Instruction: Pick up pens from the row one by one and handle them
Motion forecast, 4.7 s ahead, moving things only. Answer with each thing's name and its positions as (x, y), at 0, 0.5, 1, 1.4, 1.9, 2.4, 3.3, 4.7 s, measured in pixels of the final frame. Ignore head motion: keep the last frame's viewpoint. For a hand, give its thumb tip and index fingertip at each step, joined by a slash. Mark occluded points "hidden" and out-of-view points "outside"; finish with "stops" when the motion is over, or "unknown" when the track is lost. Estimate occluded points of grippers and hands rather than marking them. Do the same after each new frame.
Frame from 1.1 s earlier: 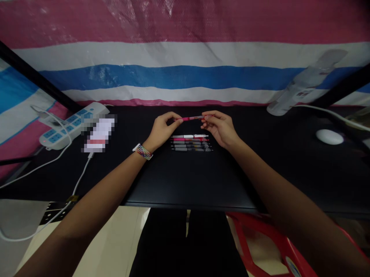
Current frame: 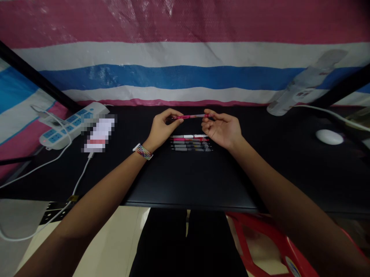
pink pen: (191, 116) (193, 115) (193, 115) (193, 116) (192, 114) (192, 113) (191, 128) (189, 133)
left hand: (183, 120)/(183, 117) (183, 119)/(182, 116) (184, 120)/(183, 117) (184, 120)/(183, 116) (183, 117)/(182, 113) (183, 117)/(181, 113) (182, 128)/(183, 130) (133, 243)/(134, 247)
right hand: (213, 114)/(206, 111) (212, 112)/(207, 108) (214, 110)/(208, 107) (212, 110)/(206, 109) (213, 112)/(208, 106) (211, 109)/(206, 107) (200, 129)/(198, 129) (236, 241)/(237, 252)

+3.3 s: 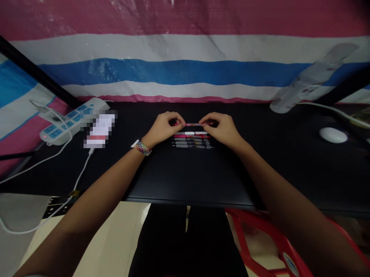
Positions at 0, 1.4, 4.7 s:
left hand: (183, 125)/(185, 126) (134, 237)/(134, 241) (132, 203)/(130, 220)
right hand: (201, 125)/(199, 125) (236, 237)/(236, 248) (236, 207)/(233, 213)

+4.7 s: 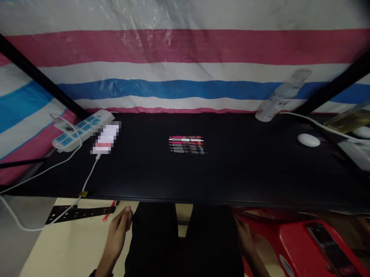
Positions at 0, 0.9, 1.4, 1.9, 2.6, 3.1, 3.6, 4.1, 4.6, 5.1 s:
gray and black pen: (188, 152) (188, 152) (188, 152) (188, 152) (188, 152) (188, 158) (185, 159) (188, 165) (190, 121) (188, 123)
left hand: (133, 206)/(130, 223) (150, 197)/(154, 198) unknown
right hand: (230, 208)/(229, 215) (218, 196)/(214, 192) (216, 194)/(212, 183) unknown

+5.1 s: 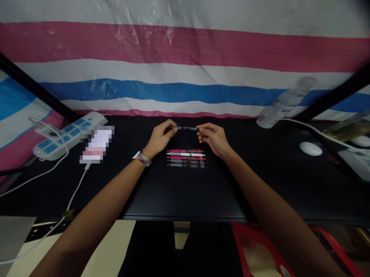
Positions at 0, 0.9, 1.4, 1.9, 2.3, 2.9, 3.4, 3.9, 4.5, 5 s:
gray and black pen: (187, 129) (189, 130) (186, 131) (186, 128) (187, 128) (192, 124) stops
left hand: (177, 129)/(176, 130) (181, 131)/(184, 127) (179, 128)/(179, 135) (178, 125)/(177, 129) (178, 125)/(173, 131) (170, 124)/(169, 121) (170, 121)/(169, 123) (169, 122)/(169, 122) (170, 123)/(169, 122) (173, 124)/(172, 124)
right hand: (196, 128)/(197, 128) (196, 129)/(196, 129) (195, 128)/(195, 127) (197, 127)/(197, 126) (197, 126)/(198, 125) (202, 124)/(202, 123) stops

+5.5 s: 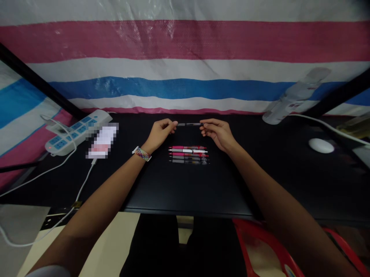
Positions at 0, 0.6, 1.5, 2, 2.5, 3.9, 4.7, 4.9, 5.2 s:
left hand: (179, 121)/(174, 130) (179, 125)/(178, 120) (179, 126)/(181, 123) (179, 125)/(180, 120) (181, 125)/(180, 121) (180, 124)/(180, 121) (178, 122)/(177, 123) (177, 121)/(176, 128) (185, 131)/(183, 129)
right hand: (202, 125)/(200, 122) (201, 124)/(200, 122) (201, 125)/(200, 123) (209, 121)/(200, 116) (209, 121)/(203, 117) (209, 116)/(204, 116) (205, 120)/(203, 115) (203, 120)/(202, 121) (200, 125)/(202, 128)

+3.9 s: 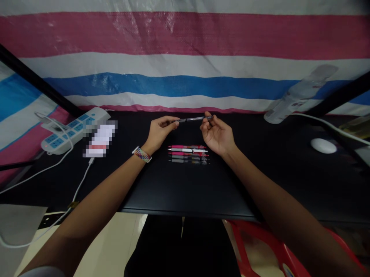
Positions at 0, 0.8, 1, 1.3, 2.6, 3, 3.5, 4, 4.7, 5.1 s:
gray and black pen: (193, 119) (193, 118) (190, 123) (192, 131) (188, 146) stops
gray and black pen: (189, 161) (189, 161) (189, 161) (189, 161) (189, 161) (189, 161) (182, 166) (186, 147) (190, 127) (187, 128)
left hand: (180, 122)/(179, 119) (178, 120)/(177, 121) (177, 119)/(175, 126) (184, 130)/(182, 128) (179, 139)/(180, 143) (179, 138)/(180, 142) (179, 137)/(181, 141) (189, 133)/(187, 139) (181, 125)/(181, 125) (179, 121)/(180, 124)
right hand: (210, 114)/(205, 114) (205, 118)/(204, 113) (204, 119)/(203, 119) (201, 124)/(202, 126) (197, 142)/(195, 144) (188, 152)/(191, 157) (184, 168)/(188, 165) (193, 148)/(195, 150) (202, 124)/(203, 124) (198, 126)/(199, 125)

